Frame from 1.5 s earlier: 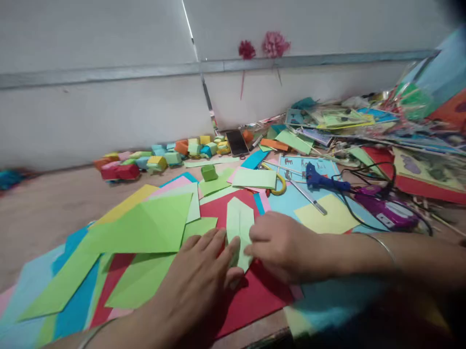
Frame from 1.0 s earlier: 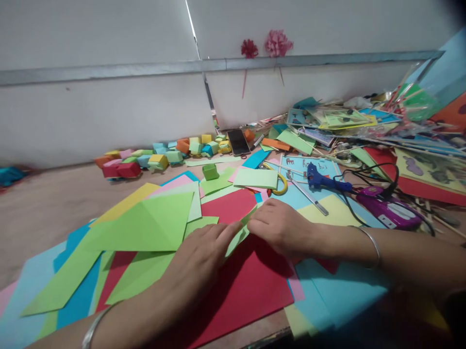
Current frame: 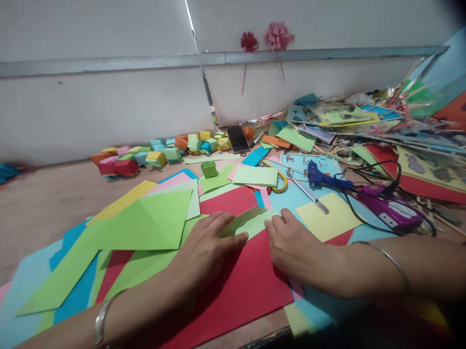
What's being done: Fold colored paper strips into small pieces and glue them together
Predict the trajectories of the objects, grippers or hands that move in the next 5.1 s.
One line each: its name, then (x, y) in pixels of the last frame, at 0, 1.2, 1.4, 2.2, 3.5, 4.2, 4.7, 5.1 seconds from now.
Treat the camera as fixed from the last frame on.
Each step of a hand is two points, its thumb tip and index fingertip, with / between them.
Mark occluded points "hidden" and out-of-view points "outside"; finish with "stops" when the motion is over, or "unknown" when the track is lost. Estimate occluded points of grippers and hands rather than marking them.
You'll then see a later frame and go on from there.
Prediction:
light green origami paper box: (246, 224) (244, 226) (240, 226) (240, 223) (232, 237) (234, 256) (240, 268) (236, 282)
left hand: (233, 241)/(247, 240) (226, 249)/(224, 248) (229, 239)/(231, 229) (228, 242)/(227, 246) (242, 238)/(245, 238) (240, 229)/(231, 236) (238, 244)/(248, 241) (238, 248)/(240, 243)
right hand: (276, 246)/(282, 252) (271, 238)/(275, 244) (259, 228)/(259, 230) (256, 230)/(258, 234) (241, 230)/(247, 209) (249, 237)/(249, 239) (247, 236)/(249, 227) (247, 245)/(247, 250)

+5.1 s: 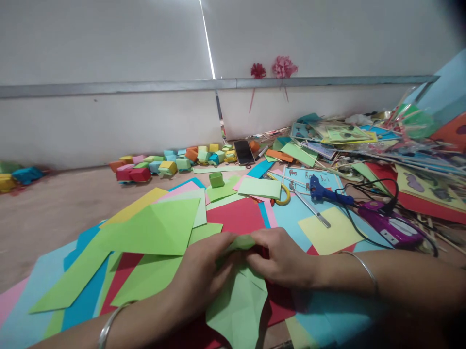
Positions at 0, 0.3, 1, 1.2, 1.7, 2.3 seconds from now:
light green origami paper box: (240, 291) (250, 259) (251, 265) (256, 273) (259, 289) (262, 286)
left hand: (243, 256)/(244, 252) (243, 242)/(237, 236) (256, 255)/(244, 240) (242, 230)/(243, 236) (249, 243)/(245, 250) (246, 253)/(244, 255)
right hand: (251, 254)/(251, 259) (257, 228)/(259, 237) (248, 243)/(255, 243) (251, 237)/(254, 244) (254, 246)/(257, 258) (256, 247)/(257, 254)

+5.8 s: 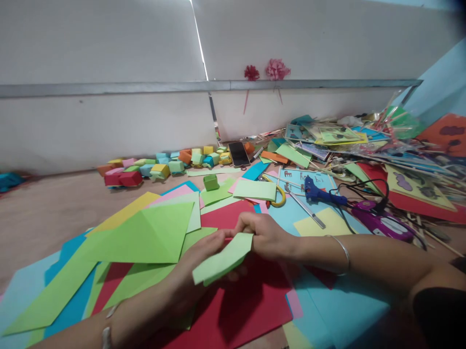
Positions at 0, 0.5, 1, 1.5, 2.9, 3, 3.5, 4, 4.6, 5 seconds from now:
light green origami paper box: (224, 260) (219, 223) (234, 228) (228, 230) (229, 239) (230, 241) (229, 248) (239, 227) (237, 227) (235, 234)
left hand: (229, 256)/(235, 246) (229, 226)/(227, 237) (233, 226)/(229, 224) (229, 224)/(225, 228) (228, 237)/(236, 229) (228, 238)/(235, 229) (223, 235)/(227, 229) (232, 239)/(230, 226) (227, 233)/(231, 227) (223, 231)/(227, 232)
right hand: (235, 240)/(241, 236) (225, 232)/(234, 231) (230, 229)/(234, 225) (225, 230)/(235, 224) (234, 231)/(236, 231) (234, 234)/(234, 234) (235, 239)/(235, 239) (243, 217)/(238, 219) (242, 217)/(233, 222) (236, 227)/(232, 230)

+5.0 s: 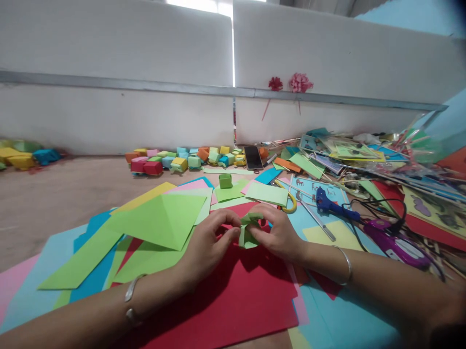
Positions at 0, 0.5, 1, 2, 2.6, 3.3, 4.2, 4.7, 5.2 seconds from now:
light green origami paper box: (249, 232) (251, 238) (249, 242) (253, 235) (252, 238) (246, 237) (250, 243) (254, 244) (256, 243)
left hand: (238, 227)/(240, 229) (249, 241)/(243, 236) (243, 241)/(240, 249) (248, 239)/(242, 233) (249, 235)/(241, 238) (238, 228)/(232, 238) (243, 231)/(237, 238) (253, 237)/(246, 255) (251, 234)/(246, 242)
right hand: (250, 225)/(246, 227) (254, 232)/(248, 233) (252, 232)/(253, 236) (249, 228)/(250, 228) (246, 233)/(248, 228) (246, 238)/(243, 233) (248, 235)/(241, 232) (256, 233)/(244, 234) (251, 232)/(250, 237)

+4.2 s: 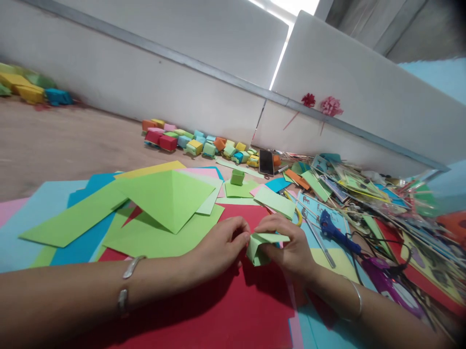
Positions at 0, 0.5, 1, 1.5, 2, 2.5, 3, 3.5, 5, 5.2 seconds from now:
light green origami paper box: (260, 248) (264, 250) (267, 251) (262, 249) (262, 246) (268, 248) (265, 247) (267, 243) (266, 260) (264, 264)
left hand: (254, 235)/(246, 240) (266, 244)/(254, 260) (266, 240)/(256, 247) (266, 243)/(270, 254) (267, 243)/(272, 252) (270, 241)/(278, 250) (267, 234)/(274, 244) (271, 237)/(272, 248) (268, 240)/(277, 251) (269, 245)/(278, 260)
right hand: (259, 240)/(255, 235) (265, 239)/(255, 238) (263, 237)/(261, 243) (265, 241)/(256, 244) (263, 237)/(257, 242) (263, 240)/(262, 235) (273, 239)/(264, 236) (274, 235)/(269, 231) (275, 246)/(276, 255) (273, 244)/(274, 257)

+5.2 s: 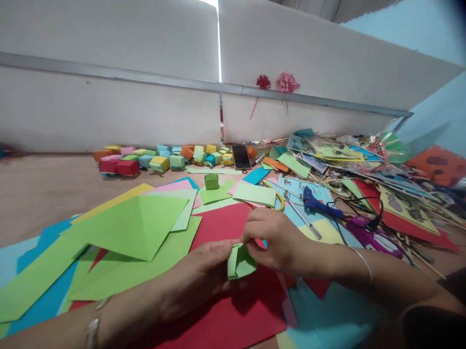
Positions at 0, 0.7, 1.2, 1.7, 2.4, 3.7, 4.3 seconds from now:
light green origami paper box: (241, 262) (244, 264) (242, 262) (243, 265) (242, 263) (226, 235) (228, 237)
left hand: (242, 243)/(256, 253) (246, 246)/(256, 265) (238, 243)/(255, 265) (240, 247)/(257, 265) (238, 241)/(258, 259) (234, 246)/(247, 219) (221, 220)/(240, 220)
right hand: (249, 240)/(251, 252) (250, 248)/(258, 255) (242, 258)/(259, 258) (248, 252)/(265, 262) (242, 245)/(247, 257) (234, 245)/(233, 239) (235, 246)/(231, 245)

